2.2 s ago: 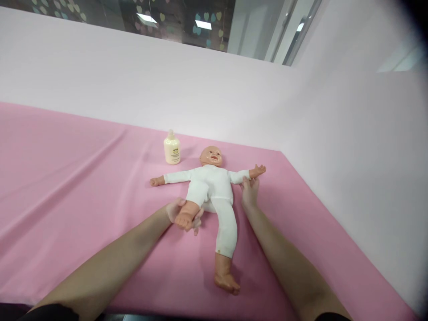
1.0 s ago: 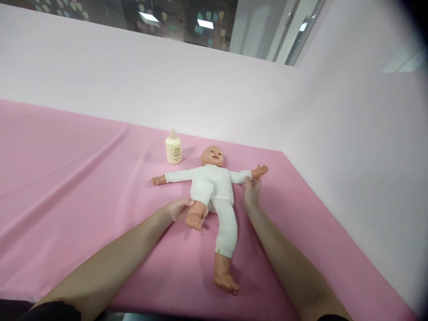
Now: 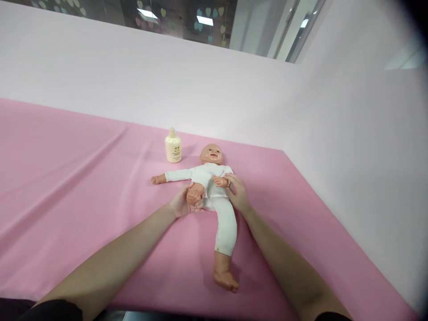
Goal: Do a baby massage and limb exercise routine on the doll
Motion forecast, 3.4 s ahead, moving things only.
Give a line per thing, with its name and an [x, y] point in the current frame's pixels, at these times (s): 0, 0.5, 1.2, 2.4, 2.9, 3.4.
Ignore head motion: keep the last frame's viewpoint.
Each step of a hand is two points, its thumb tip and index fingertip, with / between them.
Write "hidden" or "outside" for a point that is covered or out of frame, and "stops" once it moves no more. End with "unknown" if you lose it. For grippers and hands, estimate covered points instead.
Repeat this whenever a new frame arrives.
right hand: [227, 186]/[223, 178] [227, 188]/[219, 180] [226, 186]/[222, 179] [226, 187]/[223, 179] [253, 176]/[258, 171] [246, 176]/[255, 167]

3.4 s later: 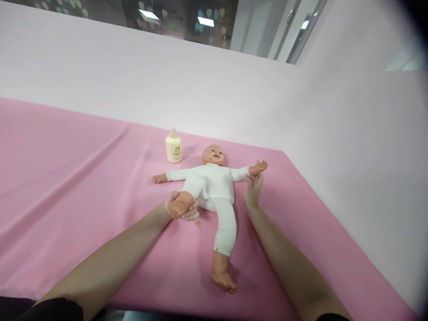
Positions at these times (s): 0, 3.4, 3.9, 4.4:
left hand: [177, 193]/[188, 210] [195, 185]/[200, 199] unknown
right hand: [246, 176]/[255, 168] [227, 186]/[225, 177] [252, 178]/[254, 174] [244, 177]/[252, 168]

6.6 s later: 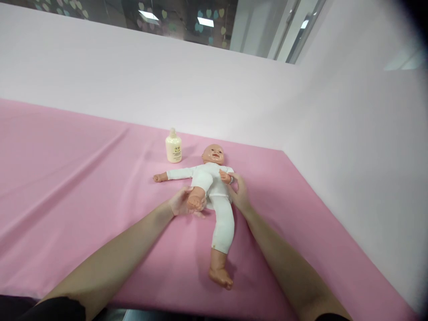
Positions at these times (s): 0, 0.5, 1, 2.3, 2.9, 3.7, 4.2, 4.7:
left hand: [195, 189]/[202, 203] [191, 190]/[199, 204] [186, 188]/[197, 202] [192, 201]/[198, 212] [189, 180]/[195, 193] [192, 187]/[200, 200] [196, 211]/[196, 221] unknown
right hand: [228, 184]/[229, 174] [253, 179]/[252, 175] [240, 177]/[247, 170] [248, 176]/[252, 172] [227, 186]/[221, 180] [229, 184]/[229, 175] [252, 178]/[254, 174] [245, 176]/[252, 169]

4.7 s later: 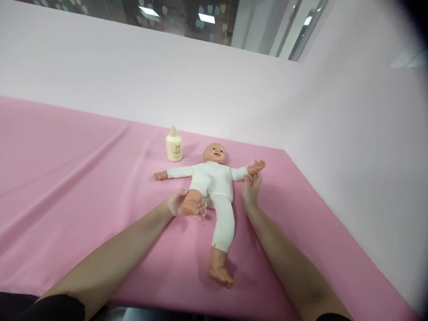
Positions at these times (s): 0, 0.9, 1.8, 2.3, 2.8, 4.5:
right hand: [246, 175]/[253, 168] [227, 185]/[222, 179] [227, 185]/[220, 180] [244, 175]/[251, 167] [252, 176]/[254, 172] [251, 175]/[254, 171]

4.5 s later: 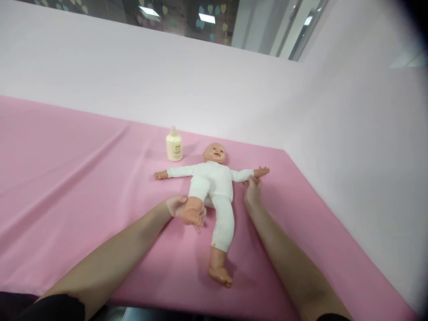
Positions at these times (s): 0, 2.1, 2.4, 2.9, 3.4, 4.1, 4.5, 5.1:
left hand: [186, 200]/[196, 214] [187, 203]/[198, 214] [186, 201]/[200, 211] [188, 194]/[202, 204] [190, 181]/[201, 192] [191, 202]/[202, 212] [185, 230]/[199, 229] [186, 193]/[196, 206]

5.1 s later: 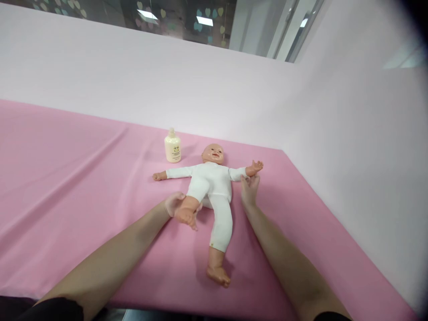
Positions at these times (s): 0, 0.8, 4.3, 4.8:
left hand: [185, 194]/[195, 207] [192, 200]/[199, 208] [184, 186]/[197, 198] [191, 185]/[203, 195]
right hand: [242, 176]/[250, 170] [234, 179]/[240, 172] [236, 180]/[242, 169] [226, 185]/[223, 178]

